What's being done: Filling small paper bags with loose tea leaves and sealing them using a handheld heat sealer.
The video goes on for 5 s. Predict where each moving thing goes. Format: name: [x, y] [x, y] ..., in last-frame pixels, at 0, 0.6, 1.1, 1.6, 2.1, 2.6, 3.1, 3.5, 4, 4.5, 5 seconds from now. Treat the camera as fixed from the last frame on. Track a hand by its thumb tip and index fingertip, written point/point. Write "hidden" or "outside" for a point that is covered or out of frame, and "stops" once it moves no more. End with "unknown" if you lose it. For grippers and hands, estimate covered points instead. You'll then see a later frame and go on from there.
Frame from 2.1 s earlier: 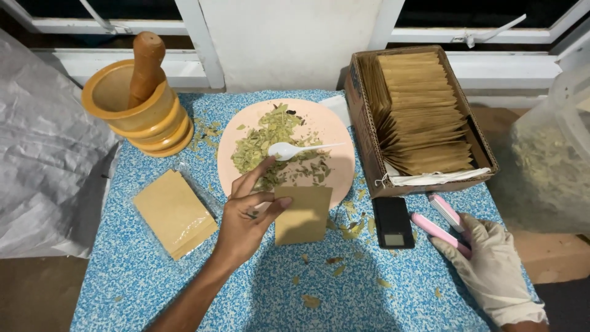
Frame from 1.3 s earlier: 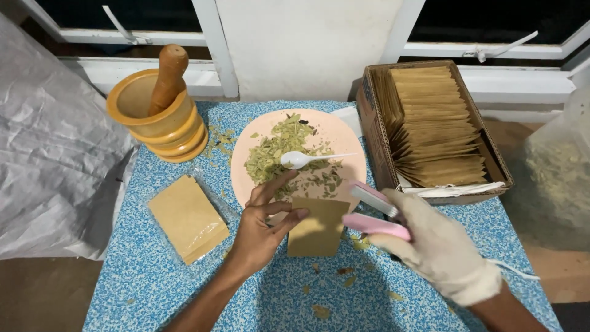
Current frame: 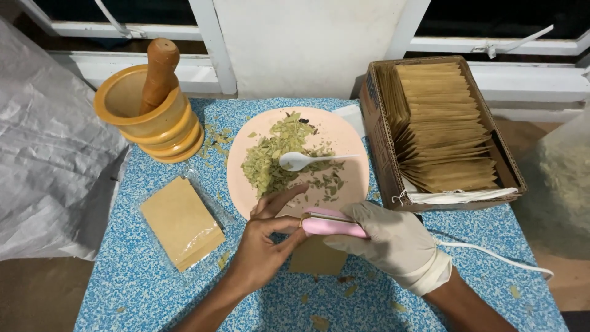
left hand: [311, 233]/[316, 220] [312, 232]/[317, 221] [314, 234]/[315, 230] [314, 234]/[315, 235] [315, 234]/[316, 230] [316, 236]/[307, 238] [314, 235]/[308, 230] [314, 236]/[311, 231] [315, 236]/[308, 232] [315, 235]/[306, 236] [315, 235]/[305, 236]
right hand: [327, 236]/[332, 228] [327, 239]/[313, 209] [331, 235]/[331, 221] [330, 232]/[359, 236] [337, 235]/[349, 227] [339, 238]/[353, 227] [337, 236]/[352, 224] [346, 223]/[325, 228] [339, 238]/[353, 223] [337, 234]/[340, 220] [339, 237]/[354, 224]

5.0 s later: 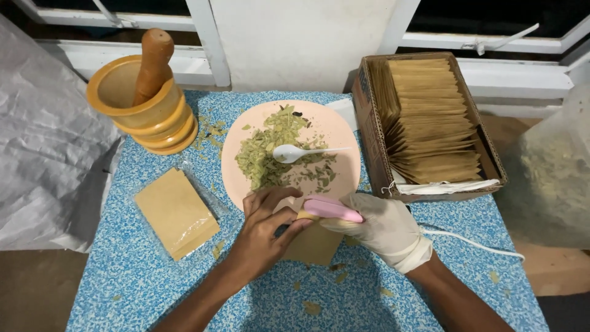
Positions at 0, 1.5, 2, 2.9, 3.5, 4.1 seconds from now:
right hand: [331, 227]/[346, 214] [332, 219]/[334, 209] [333, 227]/[350, 221] [337, 227]/[347, 218] [332, 227]/[346, 219] [330, 225]/[337, 212]

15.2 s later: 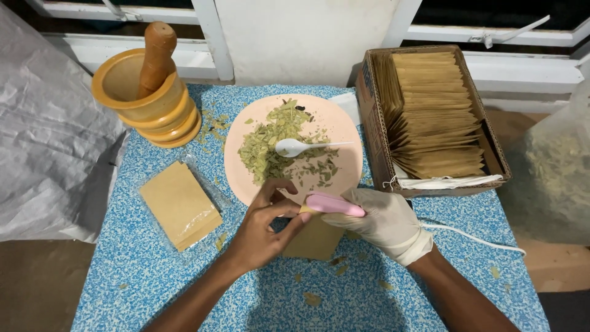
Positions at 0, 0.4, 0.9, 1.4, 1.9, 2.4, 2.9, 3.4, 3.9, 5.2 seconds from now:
pink handheld heat sealer: [344, 207] [345, 206] [344, 206] [343, 207] [343, 206] [346, 209] [347, 208] [348, 206] [344, 206] [419, 223]
right hand: [328, 220]/[346, 214] [328, 218]/[347, 212] [328, 216]/[347, 212] [329, 214]/[346, 212] [329, 218]/[344, 217] [329, 213]/[349, 222] [334, 214]/[352, 219] [335, 219]/[341, 214] [327, 211]/[343, 208] [388, 240]/[384, 187]

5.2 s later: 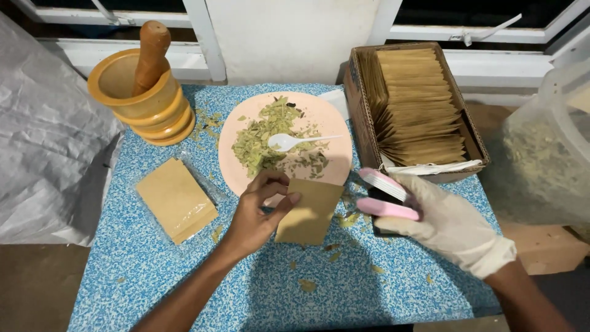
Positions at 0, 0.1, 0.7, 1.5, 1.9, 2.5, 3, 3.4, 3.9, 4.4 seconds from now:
pink handheld heat sealer: [404, 205] [416, 214] [458, 236] [474, 240] stops
small brown paper bag: [308, 211] [307, 211] [307, 210] [347, 222] [365, 184] [414, 131] [433, 113] [442, 110] [443, 108] [465, 84]
left hand: [295, 198]/[293, 200] [295, 198]/[292, 200] [294, 197]/[292, 202] [342, 211]/[336, 209] [348, 185]/[345, 182] [413, 136]/[410, 137] [393, 137]/[386, 144] [402, 153]/[399, 156] [401, 149]/[395, 155] [411, 133]/[407, 130]
right hand: [376, 223]/[372, 176] [389, 235]/[389, 189] [432, 241]/[449, 215] [344, 226]/[330, 162] [375, 185]/[363, 145] [415, 132]/[418, 125] [455, 112]/[453, 99] [466, 112]/[467, 98] [468, 110]/[466, 99] [485, 76]/[486, 72]

